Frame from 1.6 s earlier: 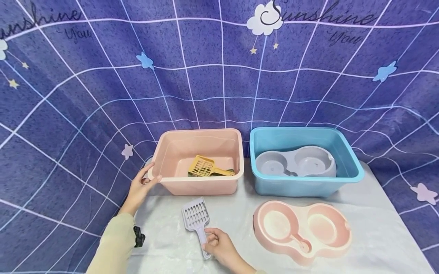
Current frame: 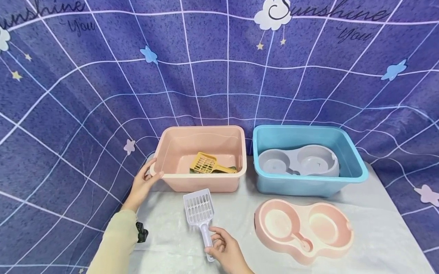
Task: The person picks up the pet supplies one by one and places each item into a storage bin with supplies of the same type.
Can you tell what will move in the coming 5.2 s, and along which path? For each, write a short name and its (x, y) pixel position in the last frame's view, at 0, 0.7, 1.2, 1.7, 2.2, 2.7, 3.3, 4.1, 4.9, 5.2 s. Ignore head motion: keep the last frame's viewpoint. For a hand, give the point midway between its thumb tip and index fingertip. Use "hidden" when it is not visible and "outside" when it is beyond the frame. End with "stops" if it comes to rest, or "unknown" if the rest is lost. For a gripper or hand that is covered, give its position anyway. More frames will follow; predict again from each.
lavender litter scoop: (201, 216) (203, 203) (205, 195) (202, 184) (203, 179) (203, 172) (207, 165) (205, 155) (202, 151) (203, 149)
right hand: (202, 238) (204, 228) (206, 220) (203, 212) (203, 206) (203, 199) (206, 189) (204, 177) (204, 172) (203, 168)

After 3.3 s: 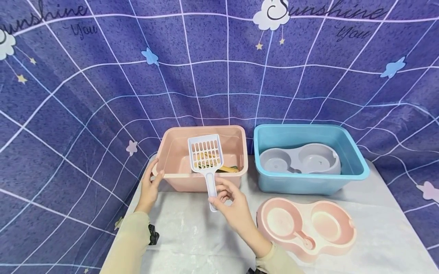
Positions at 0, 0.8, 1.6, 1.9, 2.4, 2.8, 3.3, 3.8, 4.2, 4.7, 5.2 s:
lavender litter scoop: (208, 164) (206, 155) (202, 151) (203, 149) (205, 145) (206, 144) (207, 144) (203, 145) (205, 150) (203, 161) (200, 168)
right hand: (207, 188) (206, 177) (205, 171) (204, 167) (207, 162) (207, 159) stops

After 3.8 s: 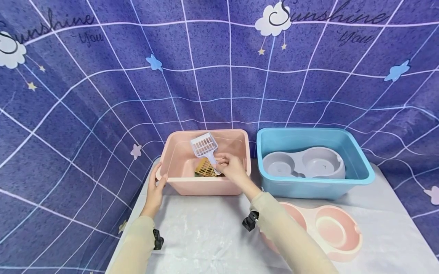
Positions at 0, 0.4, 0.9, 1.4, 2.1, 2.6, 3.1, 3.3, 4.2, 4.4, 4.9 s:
lavender litter scoop: (206, 149) (208, 154) (206, 165) (204, 173) stops
left hand: (158, 168) (158, 169) (158, 169) (159, 169) (157, 168) (157, 168) (155, 170) (153, 172) (172, 182) (178, 183) (192, 183)
right hand: (210, 160) (210, 161) (211, 160) (211, 159) (221, 166) (234, 171) (252, 179) (260, 182) (298, 192) (305, 193) (319, 198)

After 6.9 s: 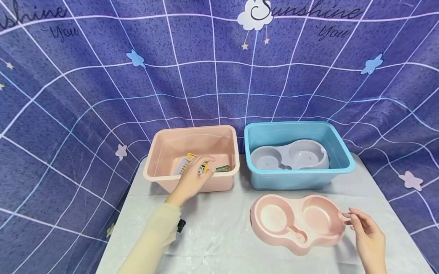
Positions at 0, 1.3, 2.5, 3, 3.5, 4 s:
left hand: (211, 164) (241, 161) (252, 156) stops
right hand: (346, 212) (348, 221) (352, 223) (348, 221) (340, 217) (337, 215)

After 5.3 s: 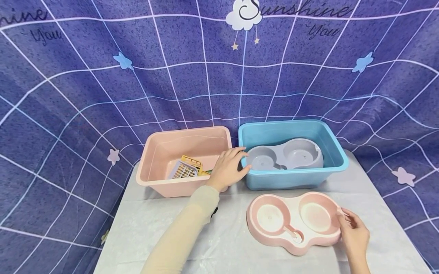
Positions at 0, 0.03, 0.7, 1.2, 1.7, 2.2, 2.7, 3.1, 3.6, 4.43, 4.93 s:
pink double pet bowl: (294, 221) (294, 221) (298, 222) (304, 222) (312, 222) (316, 220) (318, 216) (321, 208) (327, 202) (337, 178) (329, 164)
right hand: (337, 211) (337, 211) (341, 214) (349, 216) (362, 216) (371, 213) (376, 205) (382, 194) (386, 181) (399, 163) unknown

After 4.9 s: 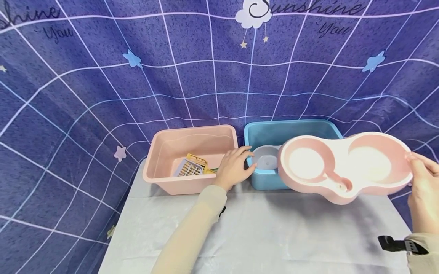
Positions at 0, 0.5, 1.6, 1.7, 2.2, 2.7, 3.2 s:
pink double pet bowl: (337, 165) (330, 152) (309, 139) (308, 139) (303, 142) (300, 144) (296, 148)

